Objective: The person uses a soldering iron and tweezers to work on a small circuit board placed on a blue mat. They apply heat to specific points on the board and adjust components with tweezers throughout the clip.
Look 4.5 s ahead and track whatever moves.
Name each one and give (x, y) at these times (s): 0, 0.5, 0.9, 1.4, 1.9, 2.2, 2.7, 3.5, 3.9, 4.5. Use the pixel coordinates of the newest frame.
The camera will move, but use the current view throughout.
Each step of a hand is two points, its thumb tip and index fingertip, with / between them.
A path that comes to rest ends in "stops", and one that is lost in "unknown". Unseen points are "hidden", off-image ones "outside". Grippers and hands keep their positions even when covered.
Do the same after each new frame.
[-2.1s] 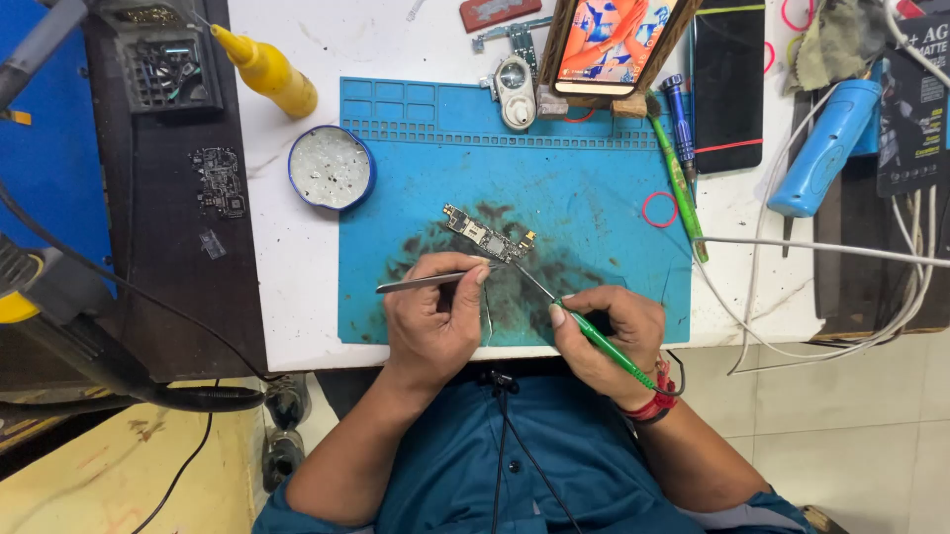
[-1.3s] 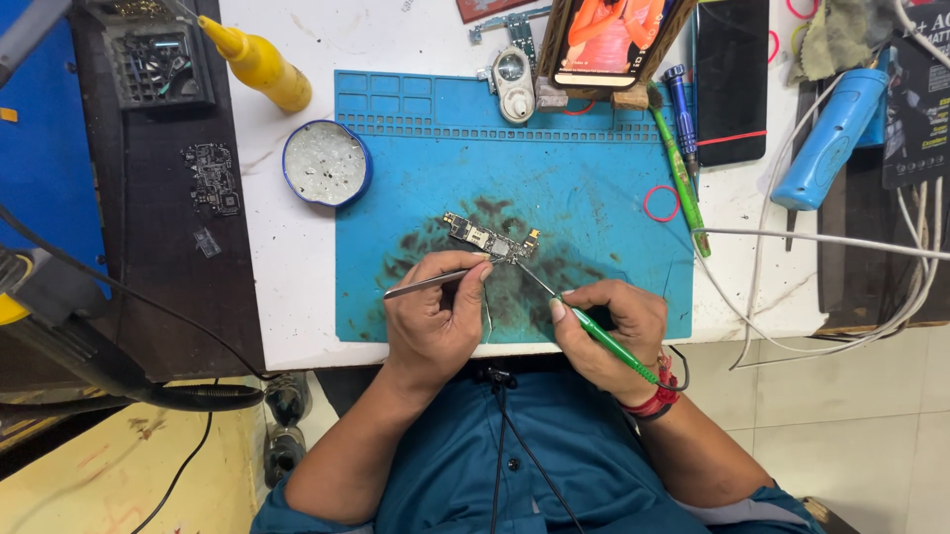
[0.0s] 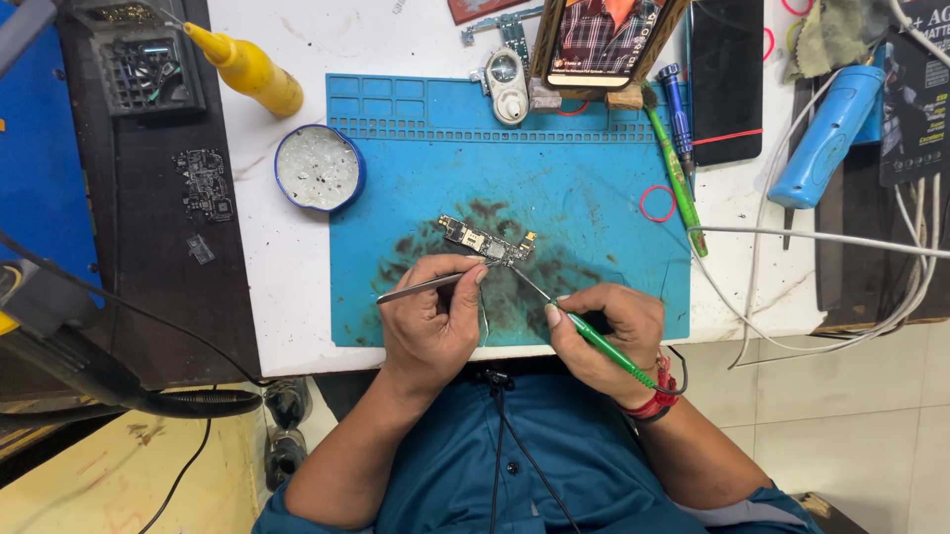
green soldering iron: (588, 331) (588, 330) (588, 331) (590, 331) (588, 330) (588, 329) (588, 329) (588, 332) (595, 333) (866, 529)
right hand: (554, 307)/(567, 305) (555, 306)/(568, 305) (554, 307)/(567, 305) (555, 307)/(568, 303) (553, 306)/(566, 303) (555, 304)/(568, 300) (555, 302)/(568, 298) (553, 305)/(566, 304) (562, 307)/(573, 305) (867, 452)/(858, 446)

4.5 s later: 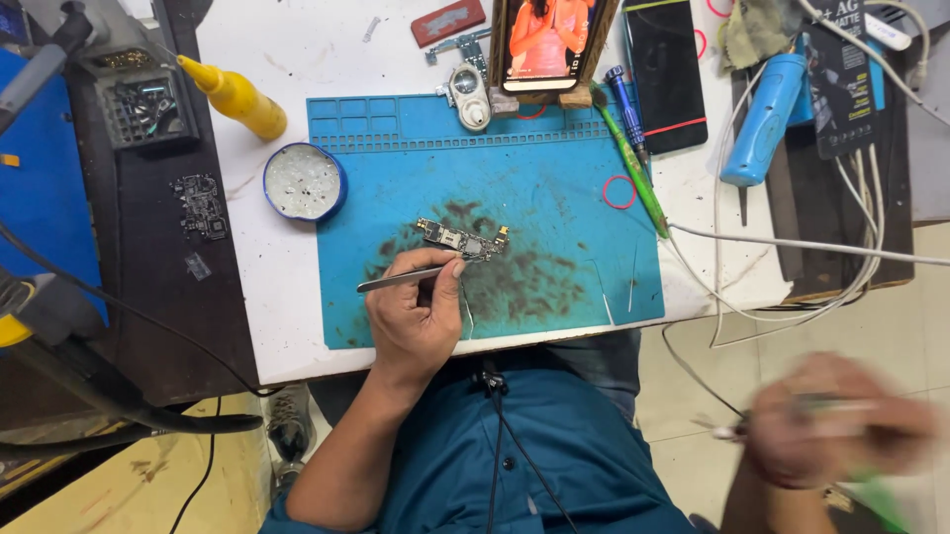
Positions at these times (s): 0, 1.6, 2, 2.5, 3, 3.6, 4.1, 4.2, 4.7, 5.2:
metal tweezers: (416, 274) (419, 282) (489, 379) (550, 377) (531, 405) (498, 360) (528, 390) (583, 361) (607, 275) (586, 268)
black and yellow hot air gun: (33, 349) (33, 349) (33, 349) (12, 354) outside (468, 306) (414, 347) (370, 320) (395, 168) (388, 162)
left hand: (457, 260)/(450, 257) (463, 272)/(452, 262) (520, 373)/(492, 327) (103, 401)/(54, 399) (89, 422)/(36, 420) (450, 449)/(421, 438) (361, 395)/(350, 361) (316, 360)/(312, 344) (391, 85)/(381, 134) (390, 94)/(379, 131)

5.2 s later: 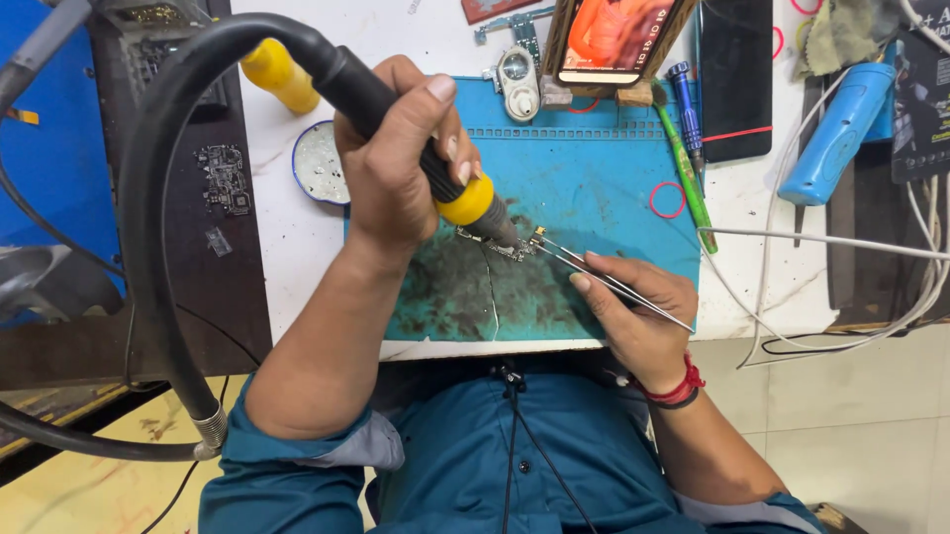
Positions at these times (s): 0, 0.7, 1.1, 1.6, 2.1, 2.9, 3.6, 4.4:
metal tweezers: (616, 286) (607, 297) (606, 301) stops
left hand: (438, 87)/(421, 126) (455, 93)/(436, 128) stops
right hand: (580, 280)/(590, 254) (570, 285)/(576, 272) (570, 290)/(576, 276) (564, 290)/(571, 278) stops

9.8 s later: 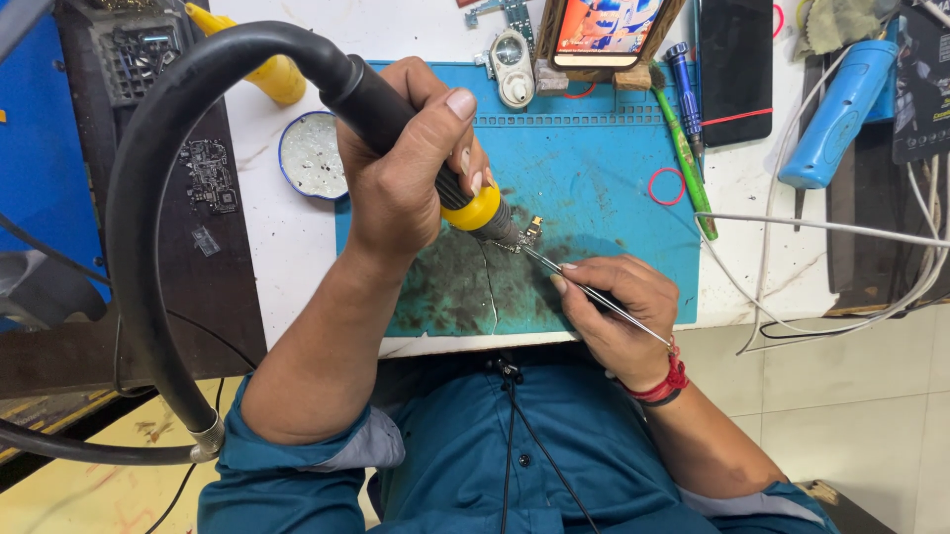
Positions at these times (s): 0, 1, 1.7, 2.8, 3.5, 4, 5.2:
metal tweezers: (598, 297) (599, 295) (599, 295) (604, 291) (607, 302) (597, 306) (426, 359)
black and yellow hot air gun: (430, 162) hidden (428, 162) (421, 163) outside outside (5, 340)
right hand: (560, 282)/(568, 267) (561, 280)/(568, 268) (561, 280)/(569, 268) (570, 280)/(580, 265) (576, 291)/(589, 275) (564, 295)/(578, 278) (800, 345)/(799, 347)

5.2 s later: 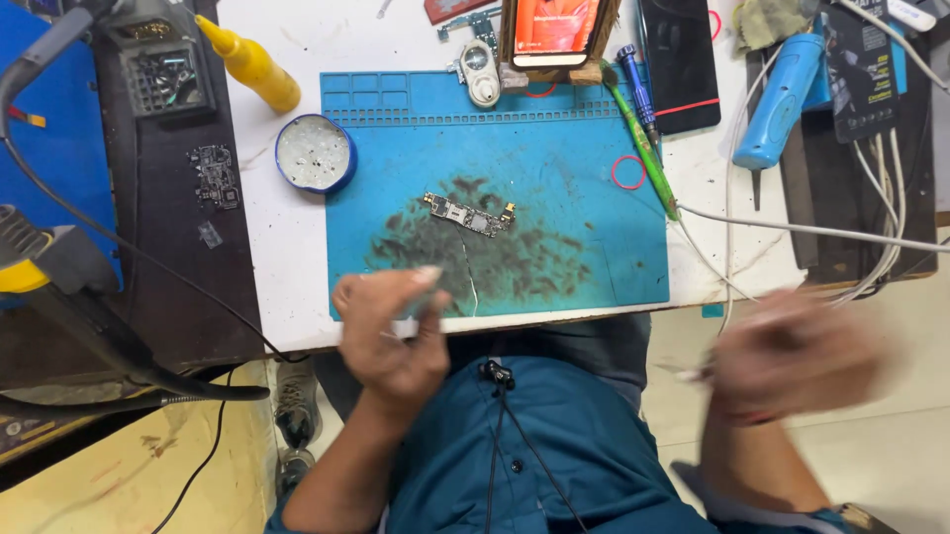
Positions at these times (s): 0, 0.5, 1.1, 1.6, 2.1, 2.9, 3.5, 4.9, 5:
green soldering iron: hidden hidden (847, 335) (580, 284) (573, 280) (570, 278) stops
metal tweezers: (408, 314) (380, 236) (399, 236) (403, 233) stops
left hand: (444, 290)/(430, 278) (412, 235)/(397, 218) (425, 239)/(411, 220) (433, 231)/(420, 220) (437, 227)/(423, 219) stops

